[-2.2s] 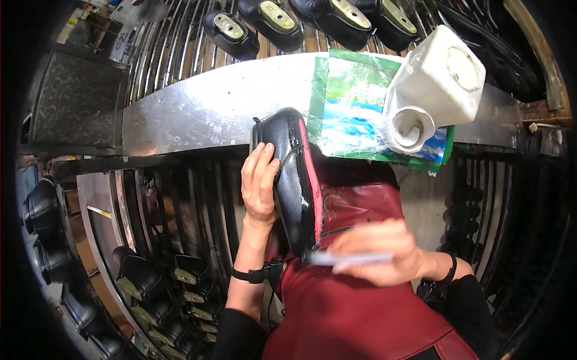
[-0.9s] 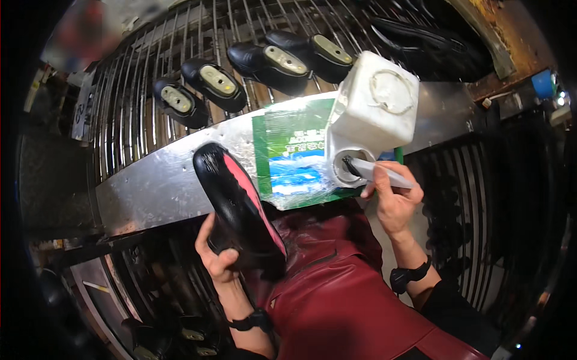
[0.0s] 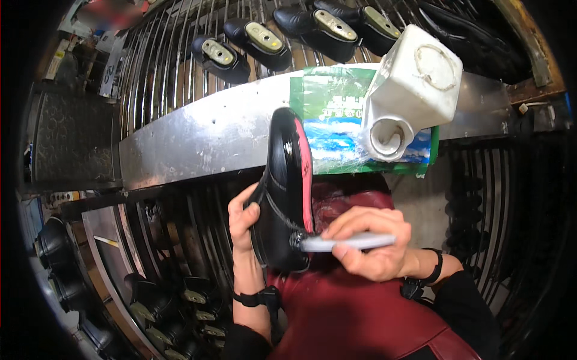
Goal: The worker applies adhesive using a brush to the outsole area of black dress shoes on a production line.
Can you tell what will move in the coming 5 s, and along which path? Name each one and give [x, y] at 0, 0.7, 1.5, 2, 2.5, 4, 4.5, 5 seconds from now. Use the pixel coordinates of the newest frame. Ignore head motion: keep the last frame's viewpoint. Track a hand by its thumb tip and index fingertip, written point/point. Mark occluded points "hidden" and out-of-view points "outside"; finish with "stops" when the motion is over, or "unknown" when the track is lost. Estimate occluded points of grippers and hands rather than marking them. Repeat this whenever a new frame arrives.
white-handled glue brush: [344, 242] [348, 261] [352, 156] [380, 128] [407, 142] [313, 201] [339, 215] [326, 244]
black dress shoe on last: [283, 191] [278, 186] [183, 84] [199, 66] stops
black dress shoe on last: [200, 292] [200, 292] [200, 292] [200, 292] [208, 289] [268, 199] [272, 200] [265, 181]
left hand: [257, 205]/[274, 177] [256, 188]/[266, 174] [168, 79]/[161, 81] [198, 119]/[188, 126] [193, 277]/[191, 274] [259, 198]/[255, 189] [264, 191]/[250, 174] [254, 172]/[231, 134]
right hand: [336, 246]/[340, 237] [346, 267]/[332, 259] [371, 143]/[365, 150] [401, 118]/[387, 119] [411, 138]/[412, 130] [307, 199]/[306, 195] [329, 230]/[324, 219] [323, 255]/[316, 241]

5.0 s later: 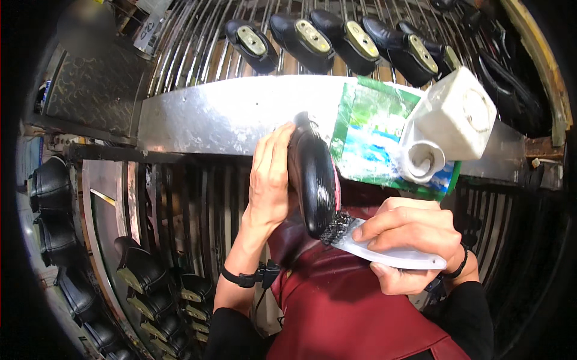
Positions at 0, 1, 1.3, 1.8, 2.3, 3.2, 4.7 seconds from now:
white-handled glue brush: [383, 247] [431, 180] [406, 192] [378, 246] [393, 241] [405, 174] [417, 180]
black dress shoe on last: [312, 178] [340, 196] [343, 207] [317, 189] [309, 190] [220, 54] [240, 52]
black dress shoe on last: [197, 289] [197, 289] [197, 289] [197, 289] [197, 289] hidden [248, 212]
left hand: [300, 166]/[291, 124] [305, 228]/[303, 188] [303, 233]/[313, 195] [287, 182]/[303, 169] [278, 176]/[297, 159] [215, 43]/[201, 44] [264, 199]/[240, 190]
right hand: [375, 257]/[377, 243] [446, 171]/[436, 174] [412, 186]/[405, 190] [363, 256]/[366, 248] [386, 255]/[375, 240] [421, 166]/[413, 175] [437, 170]/[426, 172]

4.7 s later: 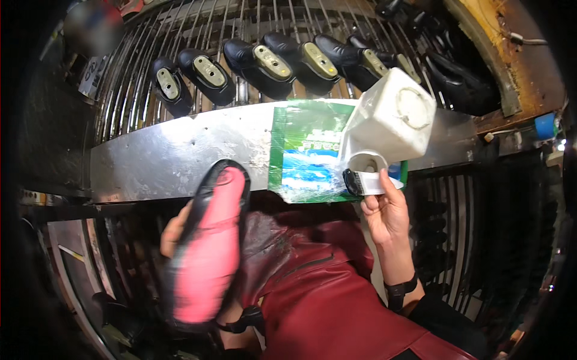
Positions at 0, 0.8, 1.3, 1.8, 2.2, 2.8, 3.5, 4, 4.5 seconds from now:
white-handled glue brush: [371, 184] [284, 153] [313, 301] [331, 281] [335, 232] [388, 177] [347, 206] [328, 256] [345, 273]
black dress shoe on last: [207, 245] [251, 228] [254, 229] [259, 232] [241, 193] [231, 180] [274, 226] [257, 218] [251, 217]
left hand: [222, 229]/[196, 222] [243, 221]/[241, 219] [241, 218]/[238, 208] [240, 211]/[234, 190] [231, 191]/[222, 153] [229, 223]/[207, 177] [251, 258]/[253, 217] [229, 220]/[243, 199] [218, 209]/[235, 191]
right hand: [391, 171]/[380, 174] [278, 149]/[279, 152] [310, 306]/[306, 296] [322, 288]/[319, 277] [328, 246]/[319, 229] [385, 171]/[382, 168] [350, 201]/[345, 204] [320, 271]/[319, 263] [342, 282]/[327, 273]

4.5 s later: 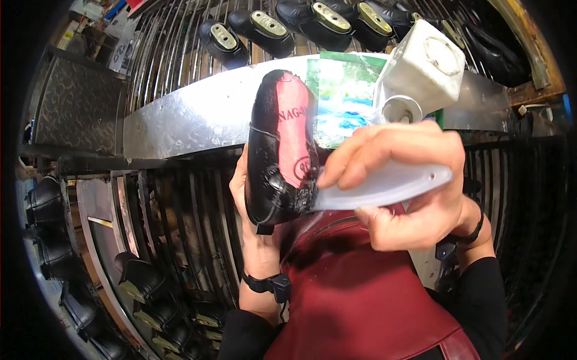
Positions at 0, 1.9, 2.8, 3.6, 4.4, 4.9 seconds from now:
white-handled glue brush: [377, 187] [395, 116] [396, 125] [327, 164] [357, 199] [343, 74]
black dress shoe on last: [281, 151] [202, 55] stops
black dress shoe on last: [211, 315] [225, 323] [275, 164] [273, 158] [277, 141] [242, 52]
left hand: [250, 150]/[267, 133] [202, 316]/[203, 310] [266, 174]/[245, 163] [271, 167]/[268, 154] [280, 147]/[261, 114] [273, 126]/[258, 73]
right hand: [374, 203]/[357, 182] [418, 105]/[410, 105] [408, 117]/[399, 123] [326, 165]/[324, 160] [354, 216]/[349, 199] [344, 93]/[335, 73]

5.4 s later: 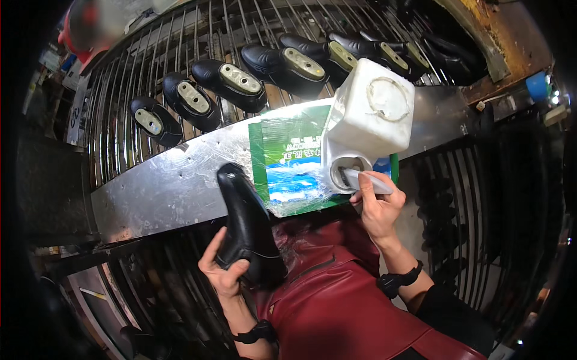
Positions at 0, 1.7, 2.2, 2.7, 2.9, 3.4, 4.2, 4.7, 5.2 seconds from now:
white-handled glue brush: [366, 181] [326, 266] [383, 184] [366, 166] [358, 177] stops
black dress shoe on last: [247, 229] [239, 232] [228, 236] [220, 243] [212, 248] [194, 257] [218, 238] [219, 238] [212, 235]
left hand: [246, 262]/[223, 227] [208, 238]/[220, 219] [192, 247]/[202, 228] [204, 253]/[191, 236] [201, 263]/[185, 244] [182, 278]/[173, 256] [217, 265]/[191, 239] [234, 271]/[196, 248] [245, 269]/[207, 256]
right hand: [362, 176]/[361, 175] [327, 282]/[301, 274] [388, 180]/[385, 173] [366, 169]/[384, 142] [313, 250]/[355, 197] [258, 260]/[289, 184] [402, 102]/[399, 88] [426, 183]/[454, 127] [233, 301]/[234, 235]

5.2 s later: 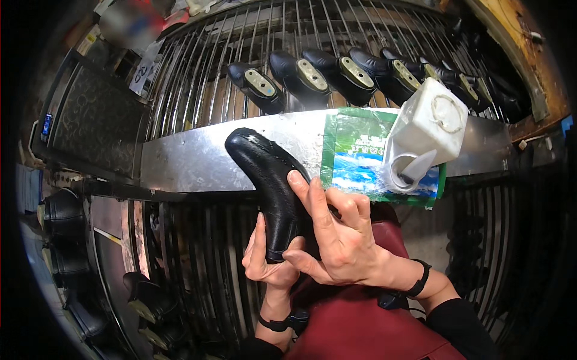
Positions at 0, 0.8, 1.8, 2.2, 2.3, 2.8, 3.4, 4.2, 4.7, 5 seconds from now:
white-handled glue brush: [417, 168] [417, 168] [417, 168] [417, 168] [417, 168] [417, 168] [417, 168] [417, 168] [414, 166] [422, 156]
black dress shoe on last: [275, 193] [266, 191] [279, 201] [288, 197] [292, 197] [290, 182] [290, 183] [231, 112] [240, 87] [251, 77]
left hand: [296, 234]/[263, 212] [286, 227]/[252, 209] [262, 221]/[252, 193] [288, 225]/[262, 199] [299, 225]/[270, 201] [315, 221]/[280, 206] [314, 219]/[282, 205] [224, 102]/[211, 99] [247, 91]/[228, 95] [234, 281]/[224, 283]
right hand: [287, 249]/[317, 177] [284, 257]/[316, 188] [460, 153]/[463, 116] [441, 211]/[463, 154] [356, 245]/[384, 172] [292, 241]/[321, 165] [296, 244]/[335, 171] [489, 173]/[495, 156] [416, 164]/[430, 147] [423, 148]/[427, 141]

